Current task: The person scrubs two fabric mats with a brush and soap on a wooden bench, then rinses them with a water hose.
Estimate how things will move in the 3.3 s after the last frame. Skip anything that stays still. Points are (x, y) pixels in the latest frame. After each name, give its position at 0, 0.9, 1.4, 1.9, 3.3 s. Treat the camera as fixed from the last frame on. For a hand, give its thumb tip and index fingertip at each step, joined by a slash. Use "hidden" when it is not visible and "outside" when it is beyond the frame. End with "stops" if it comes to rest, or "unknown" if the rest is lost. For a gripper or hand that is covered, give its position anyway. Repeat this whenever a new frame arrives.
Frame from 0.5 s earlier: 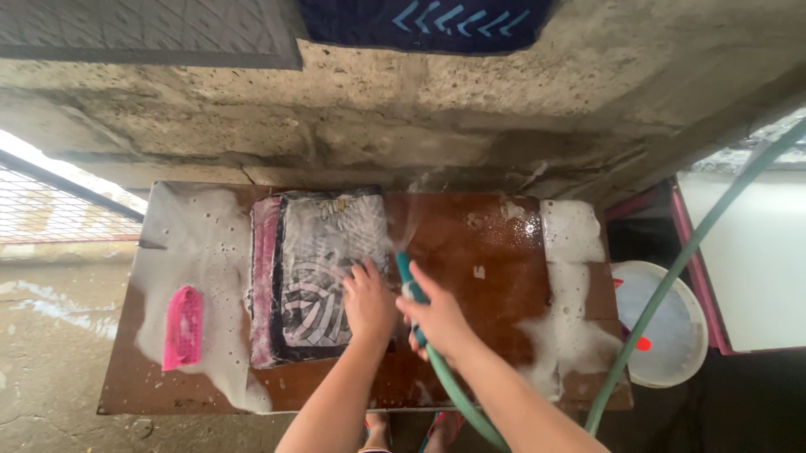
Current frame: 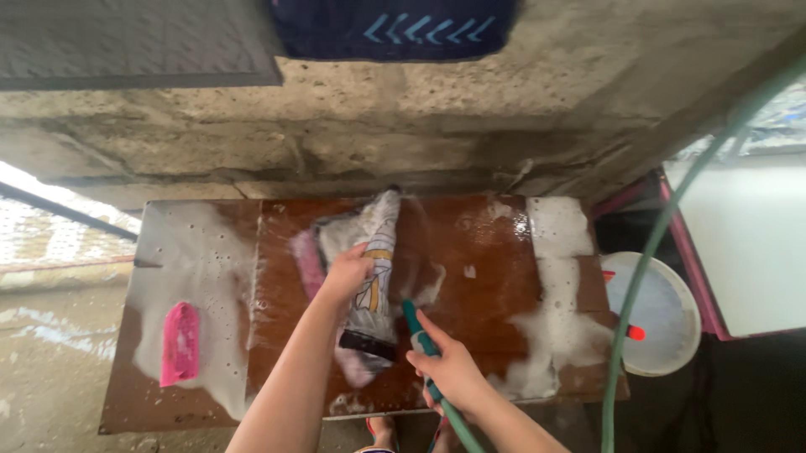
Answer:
folded leaf-patterned fabric mat: (355, 279) (343, 272) (335, 267) stops
green water hose with nozzle: (423, 342) (429, 348) (449, 363) (485, 406) (671, 229)
left hand: (369, 269)/(381, 248) (304, 266)/(286, 235) (446, 312)/(453, 317) (502, 341)/(506, 352) (379, 245)/(345, 245)
right hand: (410, 360)/(418, 315) (422, 363)/(428, 318) (440, 377)/(462, 366) (480, 403)/(496, 403) (624, 329)/(626, 312)

